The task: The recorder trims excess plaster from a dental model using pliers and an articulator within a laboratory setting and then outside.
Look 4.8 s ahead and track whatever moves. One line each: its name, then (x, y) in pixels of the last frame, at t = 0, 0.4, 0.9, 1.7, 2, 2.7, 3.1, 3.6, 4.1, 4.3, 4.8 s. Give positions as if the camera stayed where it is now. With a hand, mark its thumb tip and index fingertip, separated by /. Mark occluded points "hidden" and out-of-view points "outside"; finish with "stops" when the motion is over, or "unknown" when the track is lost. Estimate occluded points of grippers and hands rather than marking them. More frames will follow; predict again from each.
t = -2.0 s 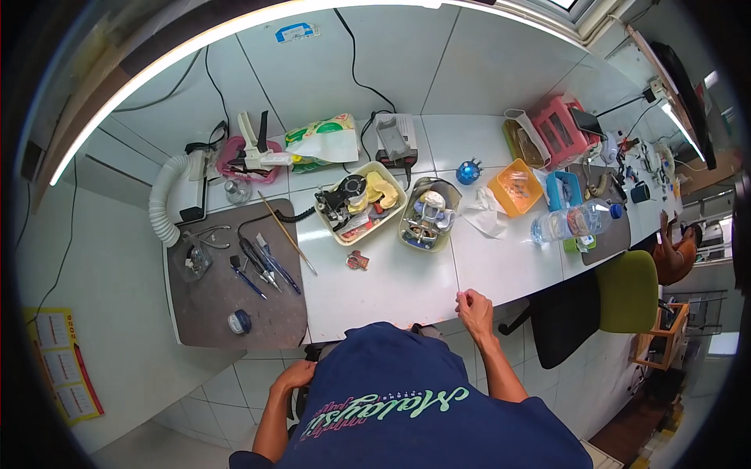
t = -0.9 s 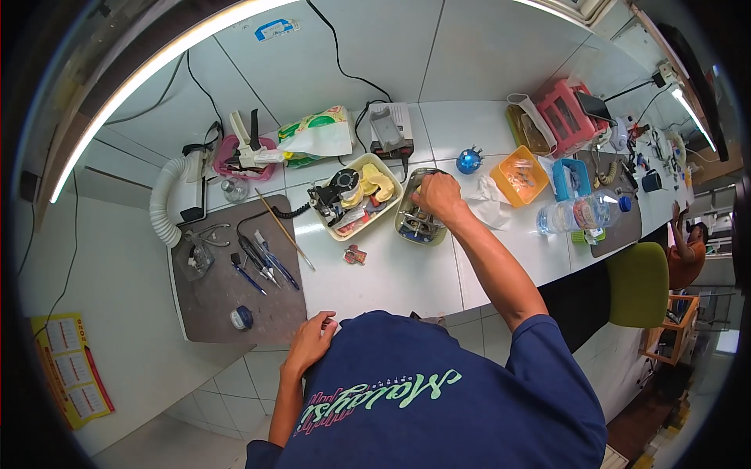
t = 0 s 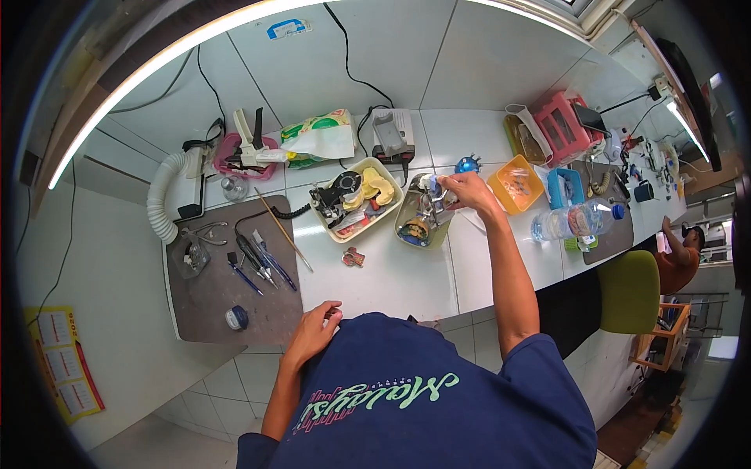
metal articulator with dental model: (432, 199) (417, 218) (378, 263) (351, 296) (358, 292) (253, 272) (252, 309) (297, 299) (344, 281) (343, 282) (341, 272)
left hand: (340, 315)/(338, 304) (353, 254)/(370, 251) (363, 285)/(356, 239) (353, 324)/(335, 274) (362, 316)/(349, 273) (247, 280)/(239, 261) (241, 317)/(234, 302) (298, 315)/(273, 285) (348, 300)/(327, 265) (351, 304)/(331, 271) (340, 297)/(318, 266)
right hand: (439, 177)/(442, 191) (423, 213)/(422, 190) (384, 286)/(363, 223) (362, 314)/(354, 271) (368, 309)/(361, 271) (373, 273)/(370, 270) (309, 274)/(309, 267) (337, 269)/(342, 267) (349, 262)/(342, 262) (349, 266)/(344, 265) (365, 241)/(358, 241)

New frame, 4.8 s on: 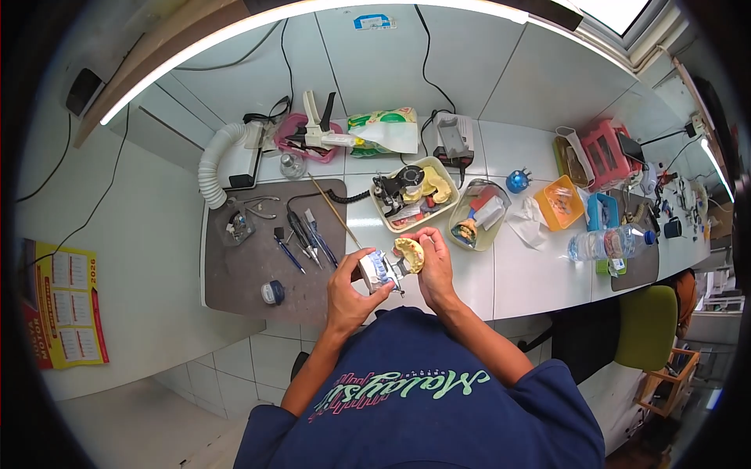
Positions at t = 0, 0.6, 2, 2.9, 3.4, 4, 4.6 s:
metal articulator with dental model: (390, 264) (394, 268) (383, 293) (380, 294) (377, 294) (379, 293) (368, 304)
small plastic bag with white label: (489, 211) (489, 211) hidden (476, 202) (470, 205) (475, 210) (475, 210)
left hand: (392, 284)/(374, 251) (393, 291)/(379, 256) (386, 309)/(369, 281) (384, 309)/(367, 281) (382, 310)/(364, 283) (383, 307)/(366, 281) (374, 319)/(352, 296)
right hand: (421, 235)/(414, 235) (419, 259)/(420, 261) (476, 200)/(471, 200) (489, 205)/(489, 198) (475, 215)/(479, 218) (472, 233)/(474, 234) (402, 224)/(401, 223)

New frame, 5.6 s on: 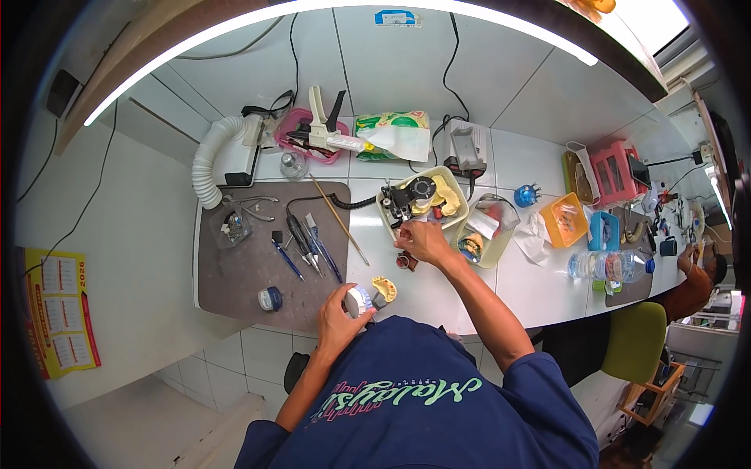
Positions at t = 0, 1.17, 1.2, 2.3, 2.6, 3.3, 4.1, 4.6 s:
metal articulator with dental model: (367, 298) (373, 281) (372, 280) (374, 275) (377, 275) (386, 264) (394, 270) (407, 248)
left hand: (372, 311)/(353, 286) (368, 304)/(353, 280) (368, 304)/(353, 279) (370, 300)/(353, 278) (371, 300)/(354, 278) (386, 281)/(359, 269) (401, 287)/(377, 270) (399, 250)/(391, 231)
right hand: (397, 243)/(405, 240) (442, 221)/(434, 220) (442, 219)/(434, 219) (436, 207)/(430, 211) (445, 205)/(431, 212) (453, 221)/(436, 213) (458, 236)/(433, 221) (454, 239)/(430, 222)

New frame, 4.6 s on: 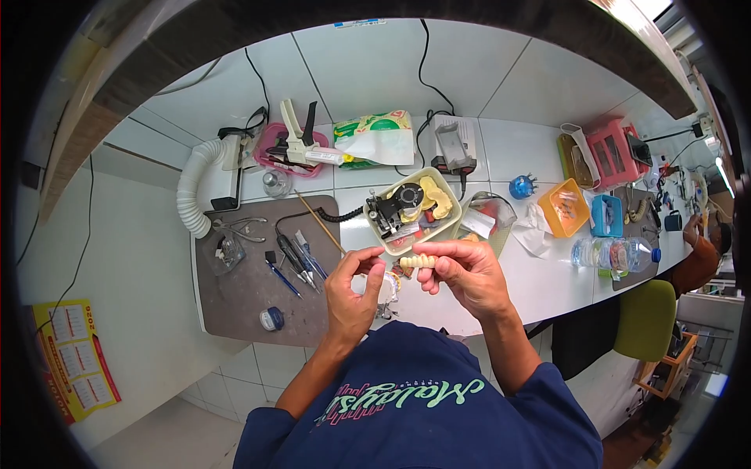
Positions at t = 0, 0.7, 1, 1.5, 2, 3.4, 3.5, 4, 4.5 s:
ivory dental bridge: (418, 261) (407, 260) (403, 259) (404, 259) (403, 265) (407, 308) (405, 307) (405, 303) (403, 298)
left hand: (388, 269)/(378, 249) (392, 266)/(396, 248) (389, 263)/(394, 245) (392, 268)/(399, 249) (392, 272)/(395, 258) (386, 314)/(395, 296) (385, 316)/(392, 296) (387, 315)/(392, 294) (396, 314)/(393, 292)
right hand: (440, 261)/(415, 243) (426, 252)/(410, 241) (423, 254)/(410, 247) (423, 250)/(411, 246) (420, 254)/(409, 251) (420, 310)/(409, 290) (418, 309)/(408, 289) (415, 303)/(407, 284) (413, 293)/(405, 275)

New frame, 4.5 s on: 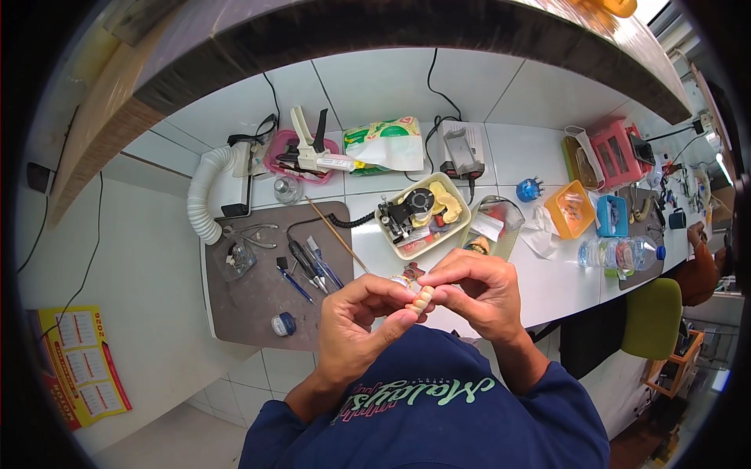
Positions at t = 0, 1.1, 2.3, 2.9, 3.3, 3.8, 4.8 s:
ivory dental bridge: (420, 299) (418, 278) (416, 315) (417, 324) (410, 314) (385, 271) (378, 278)
left hand: (414, 315)/(411, 293) (410, 288)/(412, 261) (402, 325)/(406, 304) (396, 331)/(403, 313) (397, 328)/(399, 303) (393, 281)/(387, 249) (387, 292)/(373, 259)
right hand: (430, 294)/(422, 277) (440, 284)/(436, 278) (418, 324)/(420, 296) (412, 333)/(422, 310) (409, 322)/(406, 291) (433, 290)/(427, 274) (424, 294)/(417, 283)

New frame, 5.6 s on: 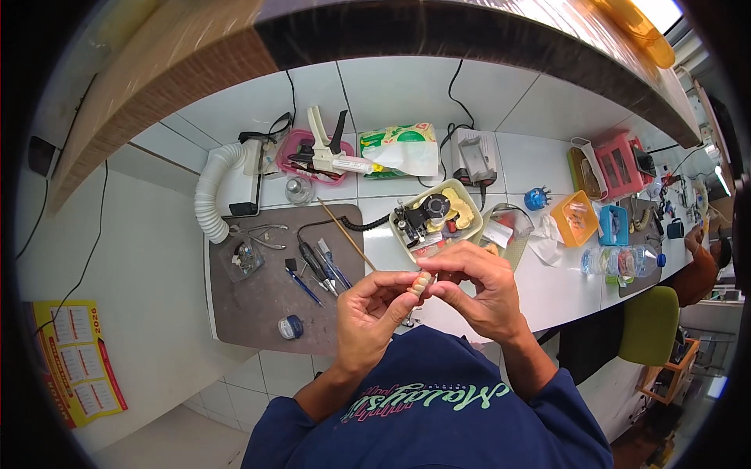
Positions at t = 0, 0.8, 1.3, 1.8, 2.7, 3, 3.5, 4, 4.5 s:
ivory dental bridge: (420, 284) (426, 289) (427, 292) (427, 295) (429, 225) (432, 226) (435, 232) (433, 236) (434, 239)
left hand: (413, 298)/(412, 276) (414, 299)/(415, 282) (414, 302)/(416, 287) (416, 304)/(412, 290) (419, 227)/(413, 210) (420, 228)/(418, 216) (422, 234)/(421, 222) (432, 246)/(424, 227) (431, 246)/(427, 228)
right hand: (432, 283)/(427, 259) (436, 291)/(428, 272) (435, 295)/(428, 273) (435, 298)/(429, 278) (445, 229)/(439, 223) (450, 231)/(445, 224) (448, 240)/(443, 226) (446, 243)/(440, 231) (446, 246)/(440, 233)

